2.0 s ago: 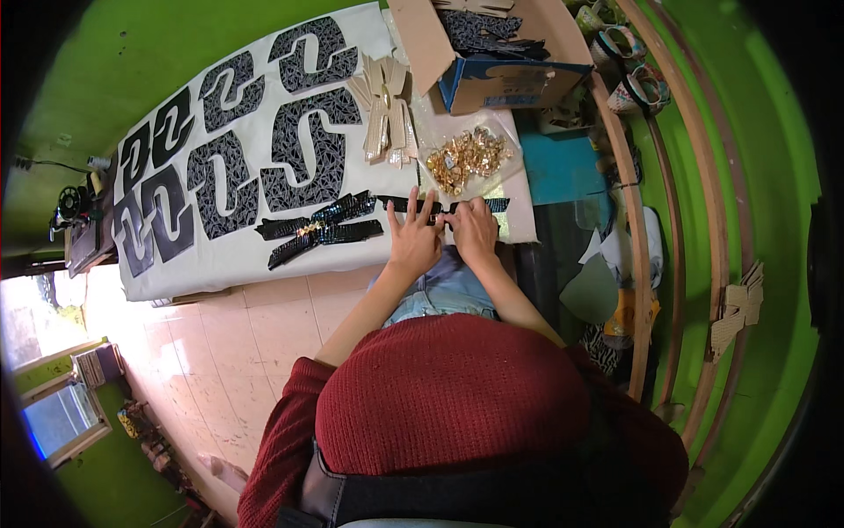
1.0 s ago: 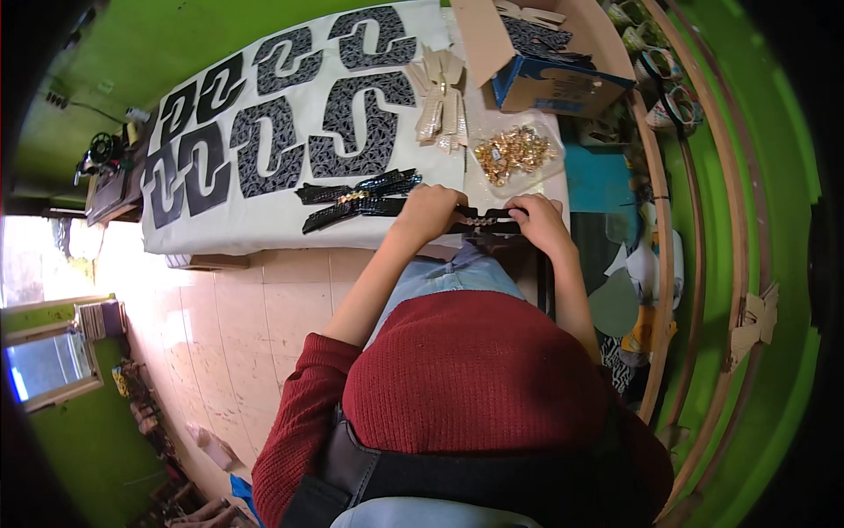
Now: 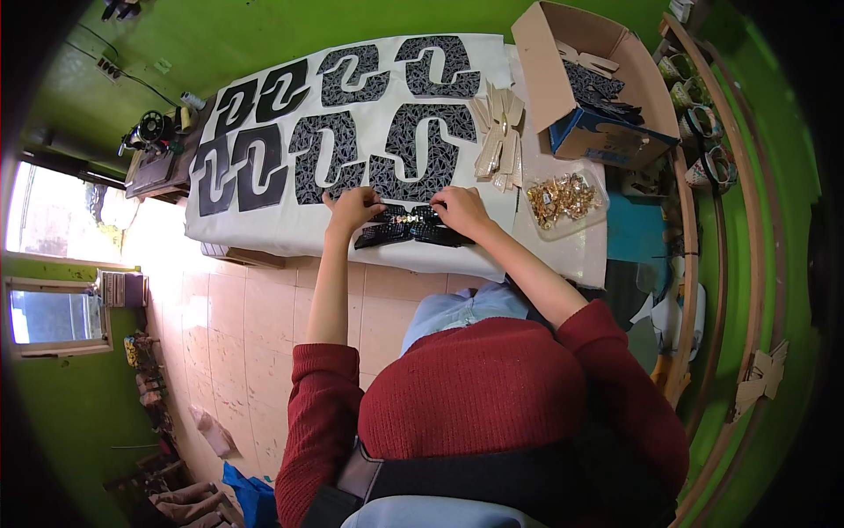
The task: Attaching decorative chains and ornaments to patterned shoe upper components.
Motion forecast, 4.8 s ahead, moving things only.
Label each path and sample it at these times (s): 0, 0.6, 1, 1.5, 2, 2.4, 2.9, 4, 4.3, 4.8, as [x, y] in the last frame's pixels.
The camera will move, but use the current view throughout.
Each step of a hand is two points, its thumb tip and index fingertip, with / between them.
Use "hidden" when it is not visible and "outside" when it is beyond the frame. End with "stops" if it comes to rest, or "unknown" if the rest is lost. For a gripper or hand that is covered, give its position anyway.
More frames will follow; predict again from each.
glossy black X-shaped shoe upper: hidden hidden hidden hidden hidden hidden [610, 73] [581, 150] [554, 190] [537, 250]
left hand: [383, 208]/[378, 202] [370, 203]/[365, 193] [427, 196]/[423, 189] [584, 143]/[591, 109] [587, 146]/[590, 125] [589, 147]/[594, 131] [591, 144]/[594, 128] [572, 150]/[565, 133] [544, 193]/[541, 173] [499, 237]/[491, 221]
right hand: [437, 208]/[434, 206] [461, 189]/[456, 186] [526, 186]/[517, 180] [618, 118]/[609, 111] [603, 133]/[600, 117] [610, 116]/[605, 112] [630, 58]/[624, 53] [628, 192]/[624, 177] [590, 228]/[595, 185] [549, 276]/[552, 246]

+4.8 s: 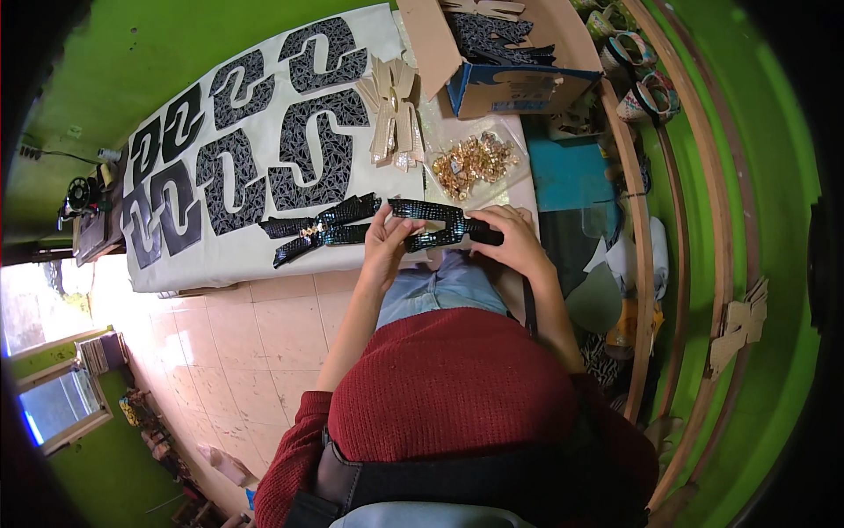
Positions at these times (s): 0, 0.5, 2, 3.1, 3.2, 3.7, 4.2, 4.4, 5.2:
glossy black X-shaped shoe upper: [452, 226] [463, 218] [476, 219] stops
clear plastic tub of gold ornaments: [476, 162] [476, 162] [482, 139] stops
left hand: [408, 221]/[401, 204] [449, 240]/[449, 206] [461, 170]/[438, 137] [491, 136]/[488, 112] [490, 134]/[486, 115] [488, 120]/[485, 106] [488, 130]/[480, 119] stops
right hand: [474, 249]/[471, 216] [489, 233]/[485, 199] [525, 151]/[526, 138] [506, 125]/[505, 122] [505, 124]/[505, 122] [525, 107]/[521, 105] [501, 122]/[501, 109] [503, 115]/[502, 107] [544, 117]/[538, 113]

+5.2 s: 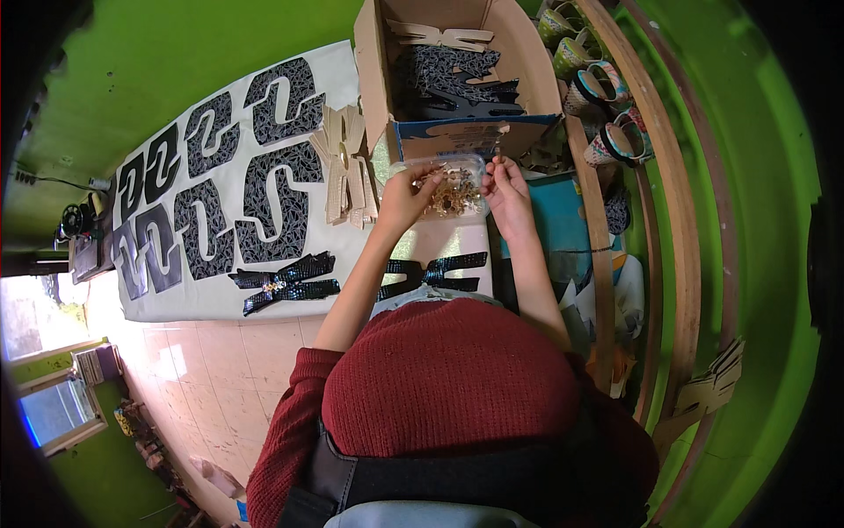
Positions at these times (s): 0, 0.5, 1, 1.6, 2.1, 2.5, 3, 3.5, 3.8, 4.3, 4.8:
small gold chain ornament: hidden [448, 184] [417, 241] [428, 271] stops
left hand: [439, 182]/[434, 172] [442, 185]/[444, 175] [409, 248]/[409, 234] [414, 281]/[412, 259] [412, 287]/[411, 266] [412, 286]/[410, 265] [413, 284]/[410, 264] [426, 274]/[409, 265] stops
right hand: [501, 167]/[495, 162] [489, 189]/[484, 178] [424, 248]/[421, 238] [442, 274]/[439, 262] [439, 274]/[436, 263] [436, 274]/[435, 265] [438, 274]/[437, 266] [439, 276]/[436, 266] [450, 259]/[445, 250] [434, 275]/[439, 264] [435, 276]/[442, 265]

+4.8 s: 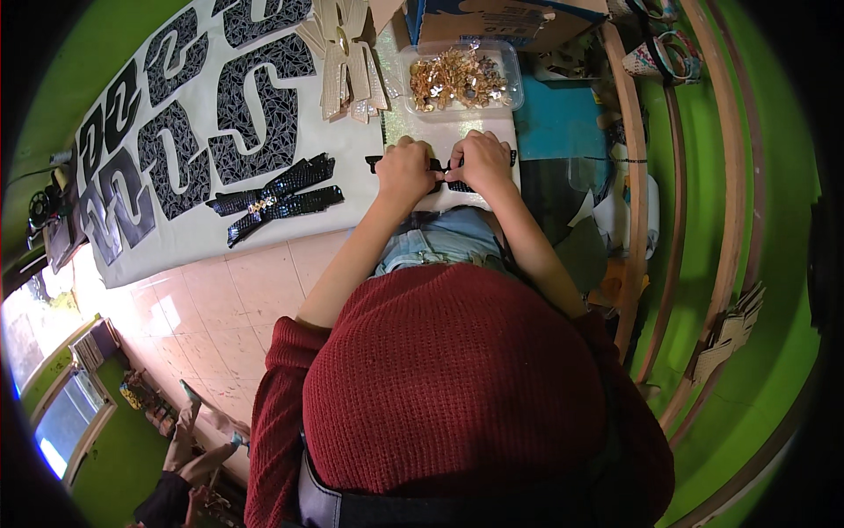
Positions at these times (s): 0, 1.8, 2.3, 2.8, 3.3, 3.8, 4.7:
glossy black X-shaped shoe upper: [443, 174] [435, 175] [440, 175] [446, 174] [444, 176] [304, 197] [259, 210]
small gold chain ornament: [443, 174] hidden [439, 178] [445, 175] [443, 178] [301, 203] [255, 211]
left hand: [439, 177]/[425, 166] [428, 187]/[425, 164] [437, 187]/[425, 166] [442, 176]/[429, 159] [439, 172]/[432, 154] [288, 182]/[285, 171] [246, 191]/[243, 192]
right hand: [450, 179]/[458, 166] [430, 176]/[439, 150] [457, 175]/[469, 154] [454, 178]/[468, 157] [455, 173]/[464, 152] [339, 161]/[332, 154] [290, 174]/[285, 170]

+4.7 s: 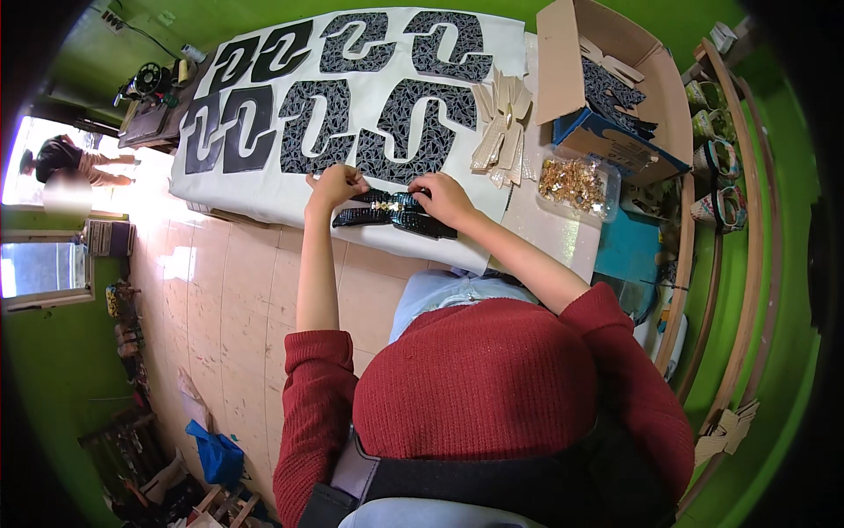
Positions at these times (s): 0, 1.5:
glossy black X-shaped shoe upper: [386, 207] [408, 191]
small gold chain ornament: [385, 206] [406, 191]
left hand: [366, 190]/[362, 189] [597, 148]/[607, 131]
right hand: [417, 196]/[413, 191] [635, 93]/[630, 90]

